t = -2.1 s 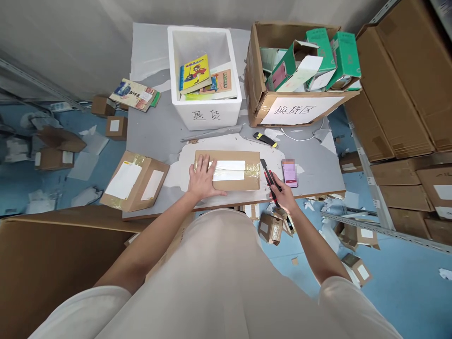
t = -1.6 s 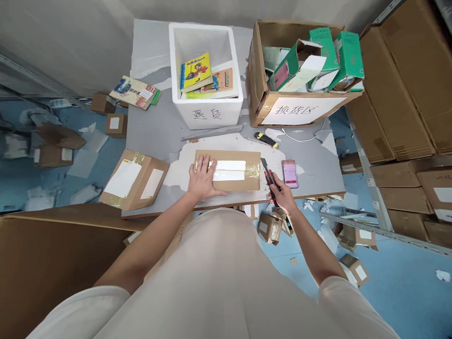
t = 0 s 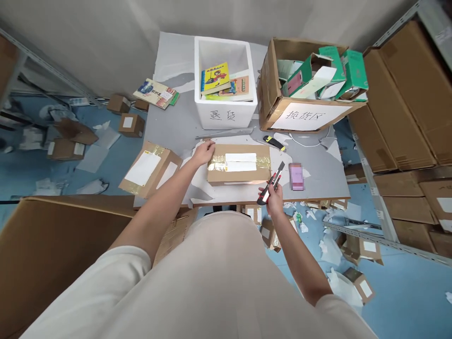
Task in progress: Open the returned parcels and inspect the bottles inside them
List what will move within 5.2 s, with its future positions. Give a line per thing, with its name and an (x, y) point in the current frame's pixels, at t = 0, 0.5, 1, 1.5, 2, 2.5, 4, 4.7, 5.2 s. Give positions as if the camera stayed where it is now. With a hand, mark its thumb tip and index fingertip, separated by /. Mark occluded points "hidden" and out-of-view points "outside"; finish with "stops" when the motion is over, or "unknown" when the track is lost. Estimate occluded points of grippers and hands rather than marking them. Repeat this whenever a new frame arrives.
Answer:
larger taped cardboard parcel: (239, 164) (227, 157) (227, 157) (231, 166) (231, 166) (229, 165) (231, 167) (230, 163) (229, 162)
red and black utility knife: (271, 184) (253, 165) (251, 190) (266, 159) (271, 177) (273, 182) (269, 181) (268, 185) hidden
left hand: (213, 148)/(215, 144) (213, 182)/(210, 183) (215, 132)/(211, 122) (202, 171)/(197, 172) (228, 185)/(218, 159) (228, 185)/(217, 157) (226, 190)/(225, 177) (223, 192)/(221, 171) (200, 184)/(204, 146)
right hand: (263, 181)/(262, 177) (252, 167)/(254, 165) (253, 190)/(252, 188) (265, 162)/(264, 160) (270, 182)/(273, 169) (273, 183)/(271, 171) (261, 171)/(267, 157) (246, 139)/(248, 130) (245, 184)/(243, 166)

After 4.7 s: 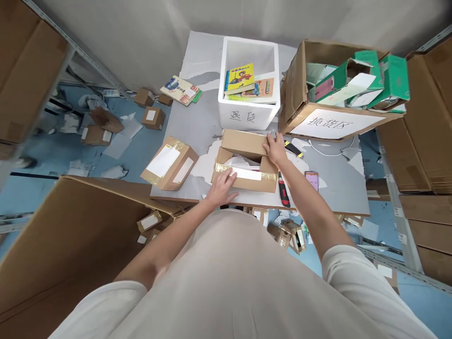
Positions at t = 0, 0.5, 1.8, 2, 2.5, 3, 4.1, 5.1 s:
larger taped cardboard parcel: (246, 165) (245, 164) (244, 175) (245, 176) (245, 174) stops
pink children's book: hidden hidden (255, 175) (255, 175) (255, 175) (255, 175) (231, 161) (238, 163)
translucent white wrapping sheet: (242, 162) (242, 162) (242, 162) (242, 162) (242, 162) (242, 162) (226, 157) (240, 161)
left hand: (237, 192)/(237, 171) (215, 182)/(223, 146) (227, 170)/(226, 159) (219, 164)/(220, 154) (216, 160)/(220, 147) (213, 154)/(205, 148) (219, 187)/(213, 149) (224, 184)/(215, 150)
right hand: (265, 142)/(268, 133) (258, 188)/(259, 169) (278, 179)/(276, 178) (280, 181)/(277, 178) (276, 182)/(276, 181) (276, 184)/(275, 178) (236, 162)/(229, 156) (255, 164)/(257, 163)

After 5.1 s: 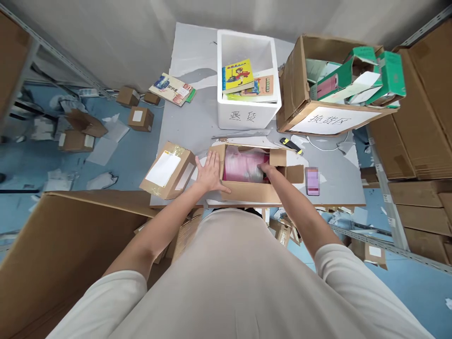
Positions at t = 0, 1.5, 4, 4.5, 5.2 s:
larger taped cardboard parcel: (251, 174) (205, 191) stops
pink children's book: (244, 167) (270, 191) (308, 194) (323, 185) (405, 214)
translucent white wrapping sheet: (244, 164) (249, 190) (219, 199) stops
left hand: (230, 188)/(218, 154) (210, 159)/(216, 154) (238, 184)/(254, 178) (245, 186)/(242, 176) (276, 191)/(280, 189)
right hand: (258, 165)/(259, 164) (310, 172)/(306, 149) (342, 127)/(333, 123) (343, 122)/(337, 114) (368, 131)/(343, 107)

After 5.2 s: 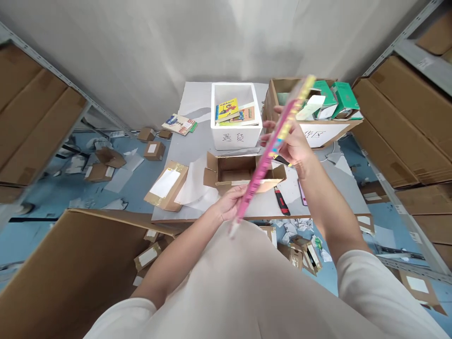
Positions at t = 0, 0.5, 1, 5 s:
larger taped cardboard parcel: (240, 172) (240, 172) (240, 172) (333, 296)
pink children's book: (272, 153) (258, 148) (261, 167) (240, 113)
translucent white wrapping sheet: (196, 186) (196, 186) (196, 186) (334, 250)
left hand: (246, 183)/(254, 185) (222, 180)/(225, 179) unknown
right hand: (286, 125)/(279, 114) (286, 119)/(288, 116) (284, 123)/(272, 116) outside

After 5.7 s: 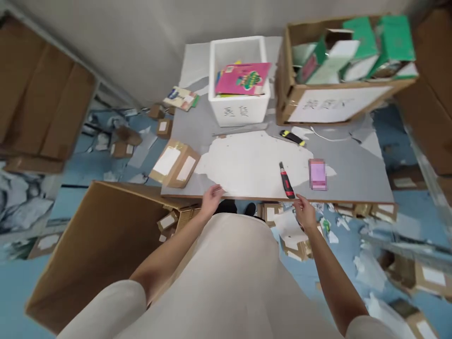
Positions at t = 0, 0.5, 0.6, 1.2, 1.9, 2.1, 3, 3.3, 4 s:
smaller cardboard parcel with white labels: (174, 164) (159, 160) (160, 160) (213, 158) (243, 165) (243, 164) (240, 168) (237, 166) (241, 162)
right hand: (295, 202)/(294, 195) (181, 152)/(190, 142) (177, 149)/(189, 140) (238, 172)/(246, 168) (261, 185)/(267, 178) (260, 181)/(265, 176) (260, 189)/(265, 176) (260, 179)/(262, 176) (269, 170)/(265, 168)

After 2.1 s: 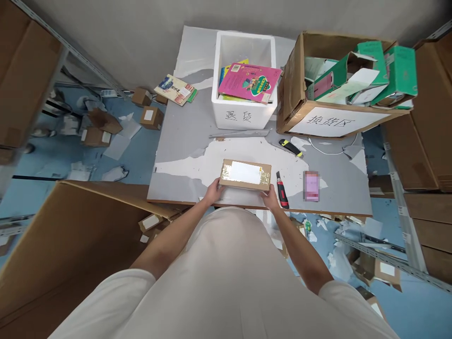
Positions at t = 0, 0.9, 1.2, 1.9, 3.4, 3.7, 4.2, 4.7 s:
red and black utility knife: (282, 190) (282, 190) (282, 190) (282, 190) (282, 190) (282, 190) (280, 185) (287, 169)
left hand: (225, 187)/(223, 179) (221, 196)/(220, 183) (222, 188)/(220, 184) (222, 179)/(222, 174) (223, 192)/(222, 182) (222, 182)/(220, 184) (228, 177)/(221, 173) (236, 187)/(237, 177)
right hand: (259, 192)/(263, 186) (259, 200)/(263, 185) (260, 191)/(262, 186) (270, 182)/(265, 178) (257, 193)/(259, 182) (264, 183)/(263, 184) (273, 188)/(278, 185) (280, 177)/(280, 162)

